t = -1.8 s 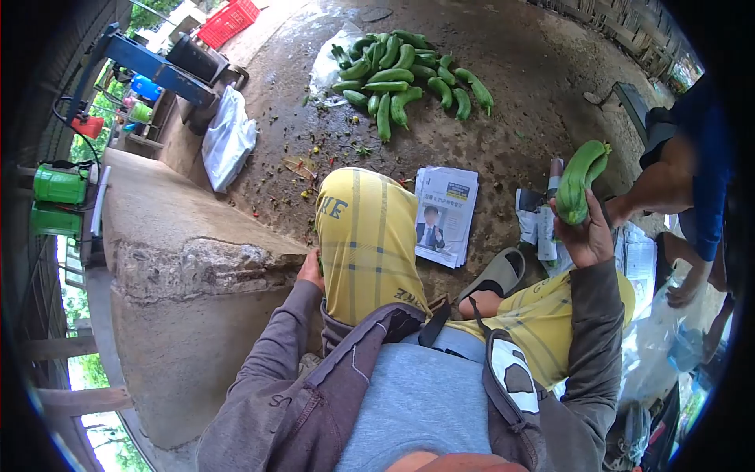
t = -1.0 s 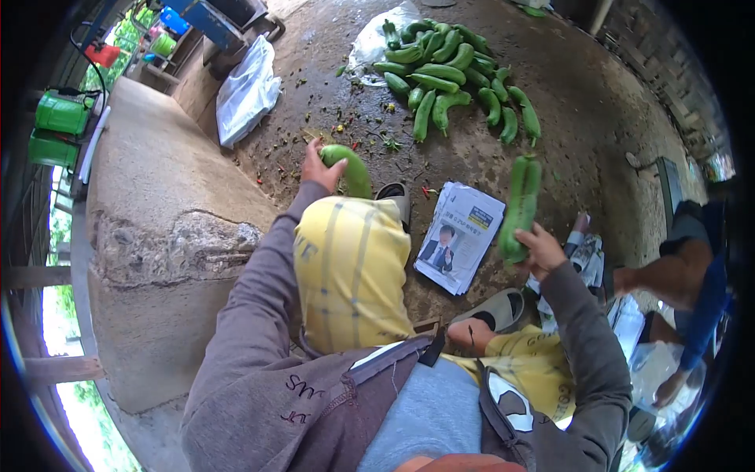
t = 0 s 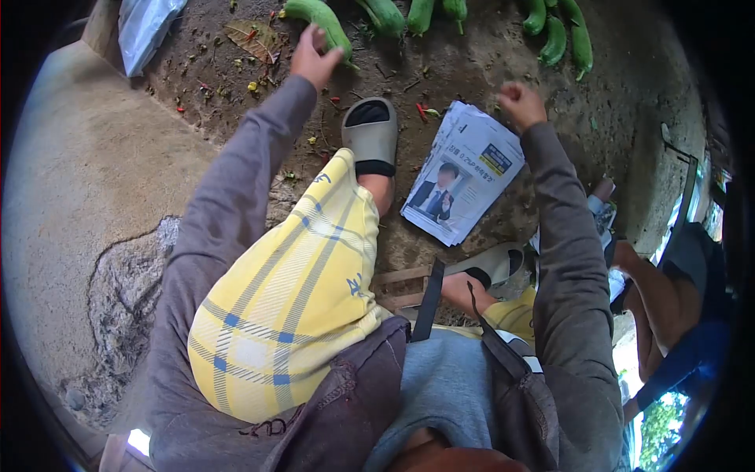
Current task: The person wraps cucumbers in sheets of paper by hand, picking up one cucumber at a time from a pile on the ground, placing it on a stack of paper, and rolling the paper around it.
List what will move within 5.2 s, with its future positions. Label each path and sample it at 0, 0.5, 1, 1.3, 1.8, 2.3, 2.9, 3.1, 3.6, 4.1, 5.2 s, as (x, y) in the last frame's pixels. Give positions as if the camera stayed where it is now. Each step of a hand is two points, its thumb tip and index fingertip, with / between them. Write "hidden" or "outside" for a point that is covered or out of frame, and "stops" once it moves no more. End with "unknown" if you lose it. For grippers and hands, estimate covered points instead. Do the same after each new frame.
stack of newspaper sheets: (462, 173) (458, 176) (486, 174) (579, 116) (695, 151) (568, 134) (576, 131) stops
long green cucumber: (578, 38) (578, 38) (578, 38) (578, 38) (578, 38) (578, 38) (585, 37) (613, 88) (568, 123) (568, 127) (585, 139)
left hand: (342, 49)/(315, 25) (380, 138)/(381, 103) (368, 98)/(379, 68) (441, 44)/(460, 28) outside outside (533, 133)/(551, 130) (530, 151)/(552, 144) (535, 136)/(543, 131) (542, 136)/(544, 131) (570, 123)/(573, 117)
right hand: (495, 98)/(502, 89) (488, 147)/(502, 126) (516, 157)/(508, 148) (617, 132)/(612, 121) (724, 201)/(724, 188) (597, 133)/(600, 125) (585, 54)/(592, 52) (613, 115)/(614, 99) (573, 160)/(584, 140) (570, 163)/(584, 144) (577, 174)/(576, 171)

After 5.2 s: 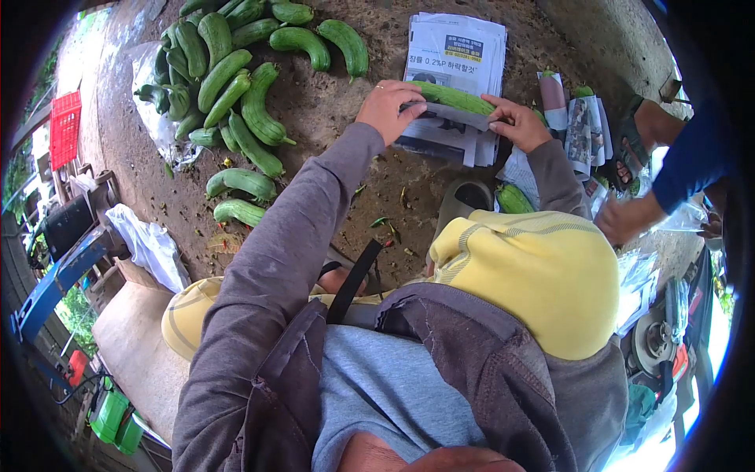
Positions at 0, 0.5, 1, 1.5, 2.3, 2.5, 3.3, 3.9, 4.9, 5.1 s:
long green cucumber: (452, 99) (451, 91) (415, 91) (433, 76) (589, 65) (600, 84) stops
short dark green cucumber: (348, 45) (348, 45) (348, 45) (348, 45) (348, 45) (348, 45) (430, 107) (436, 107) (428, 83) (406, 98)
newspaper sheet with portrait: (453, 78) (454, 67) (421, 95) (438, 83) (590, 69) (600, 85) stops
newspaper sheet with dark photo: hidden hidden (453, 76) (453, 76) (453, 76) (453, 76) (449, 85) (450, 78) (424, 87) (407, 94)
left hand: (421, 108)/(419, 97) (421, 76)/(414, 63) (407, 88)/(415, 90) (430, 68)/(440, 71) (340, 84)/(327, 75) (370, 98)/(358, 75) (404, 152)/(411, 144) (418, 121)/(417, 114) (407, 99)/(414, 107) (405, 92)/(412, 91)
right hand: (494, 128)/(492, 124) (449, 109)/(445, 92) (421, 115)/(428, 94) (434, 116)/(453, 81) (578, 55)/(590, 41) (400, 34)/(411, 11) (452, 124)/(448, 97) (455, 133)/(459, 128) (428, 96)/(429, 74) (409, 113)/(413, 90)

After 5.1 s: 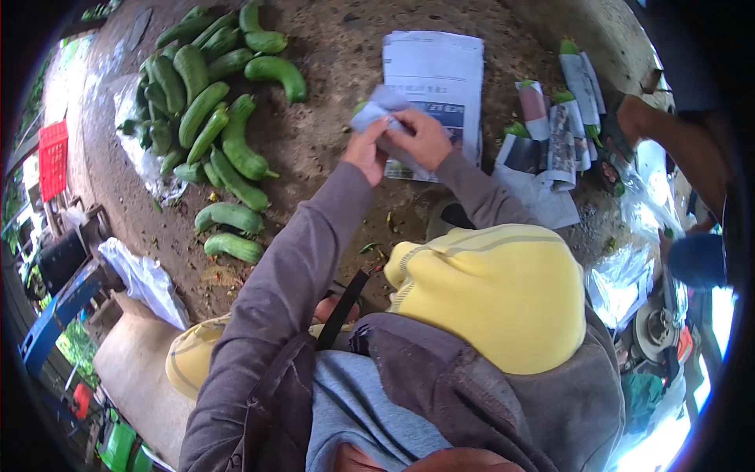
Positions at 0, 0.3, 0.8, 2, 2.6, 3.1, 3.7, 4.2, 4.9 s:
short dark green cucumber: (383, 125) (391, 115) (581, 90) (576, 84) (576, 84) (576, 84) (576, 84) hidden hidden
short curved cucumber: (280, 72) (280, 72) (278, 72) (425, 123) (435, 122) (424, 111) (392, 125) (571, 63) (578, 89)
newspaper sheet with dark photo: (385, 122) (393, 114) (583, 94) (577, 87) (577, 87) (577, 87) (577, 87) hidden hidden
newspaper sheet with blue banner: (433, 100) (433, 100) (433, 100) (433, 100) (430, 100) (427, 90) (394, 127) (571, 61) (578, 92)
left hand: (382, 119)/(390, 116) (393, 108)/(394, 105) (295, 102)/(267, 86) (405, 186)/(412, 166) (417, 138)/(417, 133) (383, 101)/(370, 94) (385, 113)/(387, 112) (321, 109)/(287, 81) (248, 144)/(216, 143)
right hand: (388, 140)/(390, 115) (397, 148)/(407, 104) (591, 106)/(598, 98) (435, 134)/(442, 113) (440, 168)/(442, 158) (422, 127)/(415, 102) (389, 134)/(412, 93) (557, 74)/(581, 61) (496, 67)/(504, 45)

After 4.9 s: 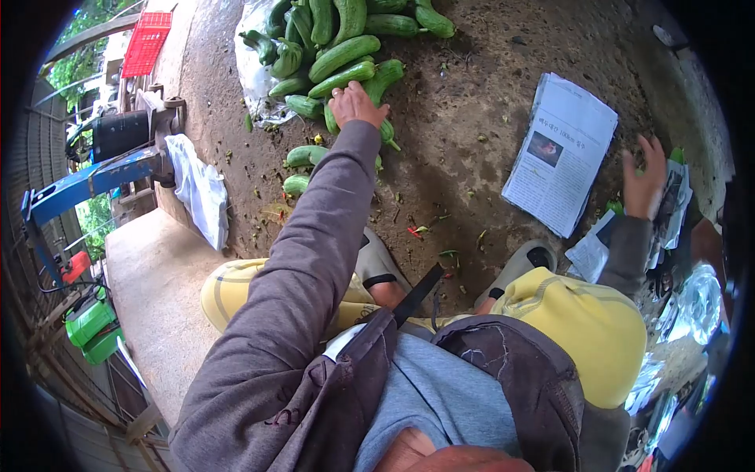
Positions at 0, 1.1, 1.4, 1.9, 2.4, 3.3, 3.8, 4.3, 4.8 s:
large bent ridged cucumber: (377, 94) (554, 152) (554, 154) (566, 160) (566, 152) (521, 155) (542, 139) (568, 121) (658, 105)
newspaper sheet with small photo: (560, 153) (562, 152) (562, 152) (566, 145) (569, 137) (528, 150) (536, 142) (564, 126) (657, 108)
left hand: (385, 107)/(354, 90) (521, 207)/(530, 197) (525, 203)/(529, 197) (550, 186)/(545, 180) (566, 150)/(560, 138) (528, 146)/(523, 131) (550, 157)/(542, 132) (575, 136)/(552, 110) (380, 64)/(356, 36)
right hand: (629, 151)/(642, 136) (567, 189)/(588, 159) (569, 189)/(587, 159) (576, 187)/(586, 161) (561, 176)/(566, 155) (541, 167)/(557, 140) (541, 164)/(561, 141) (544, 163)/(579, 123) (649, 124)/(669, 113)

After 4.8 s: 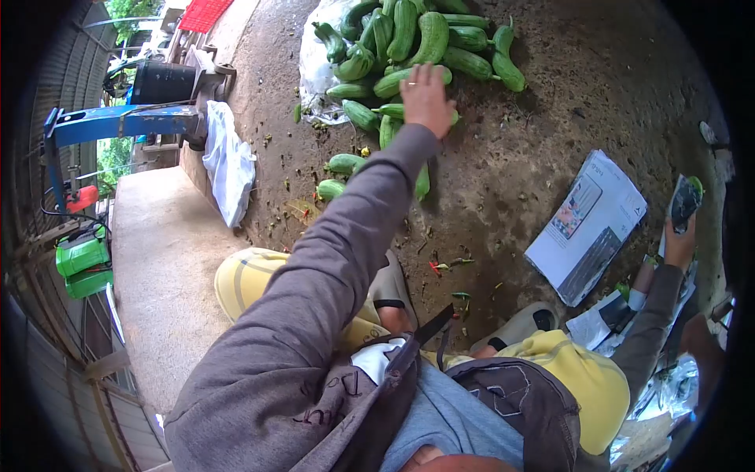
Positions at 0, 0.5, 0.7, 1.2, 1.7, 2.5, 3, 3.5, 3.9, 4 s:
large bent ridged cucumber: (685, 201) (674, 215) (672, 207) (672, 221) stops
long arched cucumber: (407, 80) (420, 55) (433, 21) (577, 194) (581, 222) (513, 152) (495, 151) stops
short plump cucumber: (508, 72) (508, 72) (508, 72) (508, 72) (508, 72) (508, 72) (508, 72) (509, 70) (531, 49) (553, 62)
newspaper sheet with small photo: (684, 203) (674, 215) (673, 205) (672, 218) stops
left hand: (451, 101)/(438, 66) (404, 72)/(399, 46) (432, 40)/(425, 24) (571, 195)/(573, 172) (531, 270)/(553, 260) (531, 269)/(546, 255) (488, 124)/(489, 110) (507, 94)/(522, 78) (547, 63)/(538, 40) (577, 79)/(562, 55)
right hand: (673, 218)/(694, 212) (678, 224)/(693, 213) (665, 206)/(671, 195) (605, 226)/(588, 206) (585, 270)/(606, 247) (532, 196)/(546, 163) (594, 216)/(599, 202) (610, 227)/(615, 212) (629, 239)/(643, 222) (632, 226)/(655, 208)

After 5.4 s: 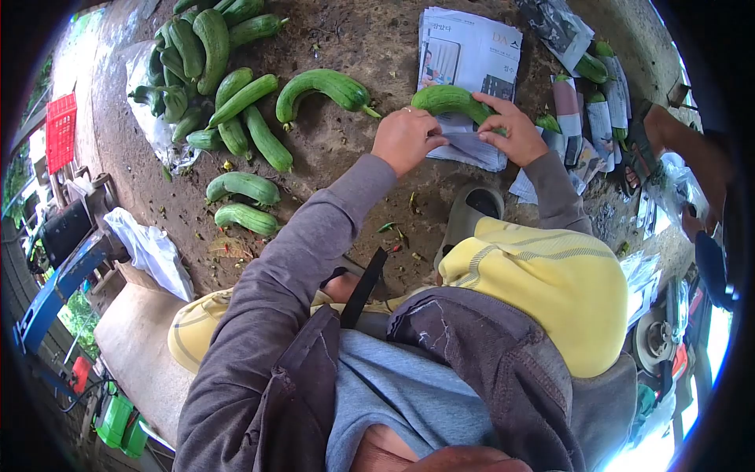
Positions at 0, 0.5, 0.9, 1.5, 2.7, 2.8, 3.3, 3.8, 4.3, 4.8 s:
short plump cucumber: (452, 101) (467, 87) (451, 66) (428, 75) hidden hidden hidden hidden hidden hidden
slender straight cucumber: (243, 99) (243, 99) (243, 99) (243, 99) (288, 43) (371, 36) (451, 105) (450, 111) (456, 115) (462, 107)
newspaper sheet with phone advert: (468, 78) (472, 63) (452, 67) (439, 79) hidden hidden hidden hidden hidden hidden
newspaper sheet with photo of two people: hidden hidden hidden (429, 80) (429, 80) (429, 80) (429, 80) (464, 85) (470, 80) (475, 72)
left hand: (440, 140)/(434, 133) (459, 71)/(457, 63) (424, 82)/(418, 81) (425, 72)/(416, 66) (270, 61)/(290, 50) (350, 55)/(364, 42) (422, 157)/(429, 141) (424, 144)/(422, 140) (430, 127)/(430, 121) (438, 94)/(433, 88)
right hand: (484, 138)/(484, 130) (466, 106)/(468, 90) (454, 89)/(458, 65) (433, 109)/(443, 68) (524, 62)/(520, 48) (448, 68)/(439, 49) (481, 123)/(472, 94) (480, 128)/(469, 103) (480, 124)/(472, 105) (459, 124)/(454, 115)

